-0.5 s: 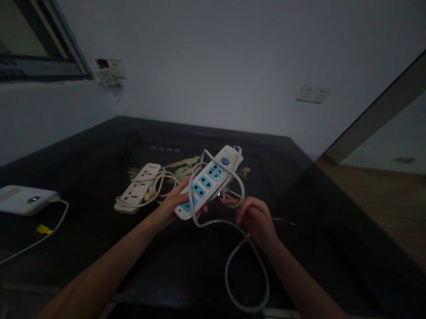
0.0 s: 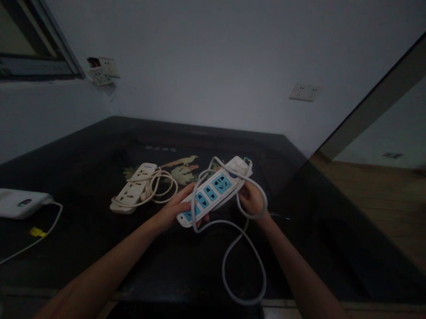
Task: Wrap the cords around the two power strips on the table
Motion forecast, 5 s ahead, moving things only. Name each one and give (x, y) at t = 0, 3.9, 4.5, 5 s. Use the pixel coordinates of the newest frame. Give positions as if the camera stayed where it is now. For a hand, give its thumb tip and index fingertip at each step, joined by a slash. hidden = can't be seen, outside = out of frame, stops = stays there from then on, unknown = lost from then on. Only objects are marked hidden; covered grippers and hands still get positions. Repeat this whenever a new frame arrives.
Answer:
white power strip with blue sockets and cord: (214, 191) (232, 265) (211, 230) (209, 189)
left hand: (197, 203)/(205, 191) (192, 257)/(217, 242) (204, 226)/(218, 212) (196, 200)/(205, 189)

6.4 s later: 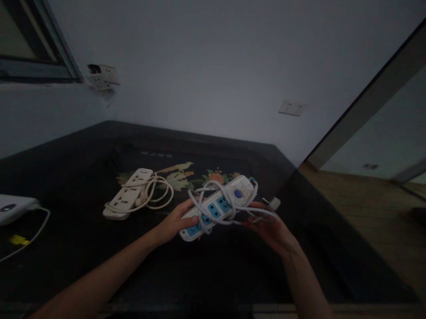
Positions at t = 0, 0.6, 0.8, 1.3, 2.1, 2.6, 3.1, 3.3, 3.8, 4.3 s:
white power strip with blue sockets and cord: (218, 206) (207, 193) (204, 189) (202, 191) (209, 195) (210, 194) (213, 196) stops
left hand: (199, 221)/(209, 201) (195, 203)/(204, 197) (193, 199)/(200, 193) (197, 200)/(193, 196) (201, 209)/(200, 196) (200, 211)/(198, 197) (203, 216)/(202, 198) (203, 218)/(204, 199) stops
right hand: (272, 220)/(254, 206) (298, 214)/(282, 215) (305, 215)/(288, 220) (240, 303)/(231, 300) (229, 217)/(223, 220) (248, 212)/(241, 209) (224, 220)/(223, 222) (220, 212)/(219, 208) (221, 202)/(220, 199) (222, 196)/(221, 193)

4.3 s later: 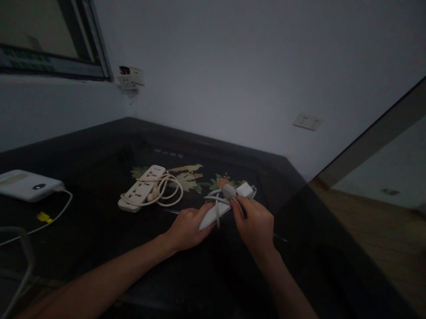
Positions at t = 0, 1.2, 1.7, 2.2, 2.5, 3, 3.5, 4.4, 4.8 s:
white power strip with blue sockets and cord: (226, 204) (210, 204) (194, 187) (188, 184) (188, 187) stops
left hand: (212, 224)/(214, 205) (208, 209)/(206, 201) (190, 190)/(189, 189) (185, 187)/(185, 188) (187, 188)/(186, 192) (184, 196)/(181, 201) (179, 199)/(176, 206) (234, 212)/(222, 227) (235, 231)/(222, 237)
right hand: (234, 202)/(233, 200) (211, 175)/(215, 171) (216, 173)/(213, 168) (186, 193)/(197, 175) (186, 192)/(196, 177) (181, 198)/(191, 180) (190, 194)/(198, 177) (233, 197)/(215, 203) (219, 215)/(208, 218)

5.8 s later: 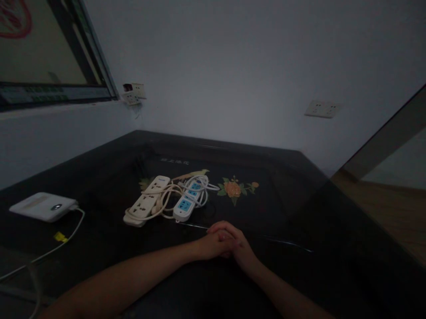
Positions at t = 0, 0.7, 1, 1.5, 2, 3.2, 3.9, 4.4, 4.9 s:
left hand: (241, 243)/(238, 255) (240, 237)/(233, 253) (241, 237)/(235, 253) (241, 238)/(235, 254) (242, 239)/(233, 257) (240, 239)/(228, 258) stops
right hand: (227, 236)/(212, 234) (222, 230)/(212, 234) (221, 230)/(212, 234) stops

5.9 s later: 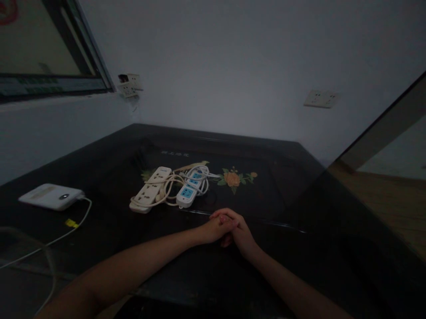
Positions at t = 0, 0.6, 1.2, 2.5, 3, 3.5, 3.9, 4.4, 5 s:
white power strip with blue sockets and cord: (192, 187) (192, 187) (192, 187) (215, 189) (232, 196) (232, 201) (240, 216) (237, 222) (234, 223)
left hand: (239, 219)/(230, 238) (240, 219)/(230, 235) (193, 211)/(189, 220) (213, 204)/(213, 199) (224, 221)/(224, 207) (224, 220)/(225, 209) (227, 237)/(233, 224) (223, 234)/(221, 232) (223, 211)/(230, 199)
right hand: (220, 215)/(213, 219) (221, 214)/(214, 217) (224, 202)/(219, 200) (231, 181)/(233, 175) (265, 193)/(255, 192) (261, 191)/(264, 179) (259, 189)/(255, 187) (255, 191)/(251, 190) (252, 192)/(248, 192)

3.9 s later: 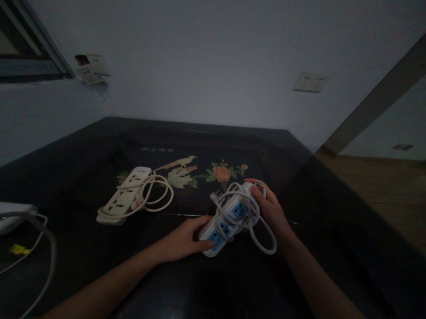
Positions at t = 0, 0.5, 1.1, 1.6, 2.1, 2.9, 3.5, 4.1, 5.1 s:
white power strip with blue sockets and cord: (230, 219) (227, 226) (225, 227) (222, 225) (223, 221) (227, 221) (251, 210) (251, 211) (248, 214)
left hand: (216, 246)/(222, 228) (212, 242)/(210, 237) (212, 213)/(218, 198) (199, 209)/(199, 190) (204, 216)/(209, 203) (210, 209)/(209, 199) (259, 227)/(252, 219) (261, 229)/(258, 214) (263, 256)/(266, 247)
right hand: (250, 186)/(246, 183) (246, 189)/(241, 187) (242, 189)/(238, 189) (243, 193)/(244, 188) (247, 196)/(243, 195) (273, 213)/(271, 213) (265, 215)/(266, 215) (263, 229)/(258, 219) (303, 192)/(308, 186)

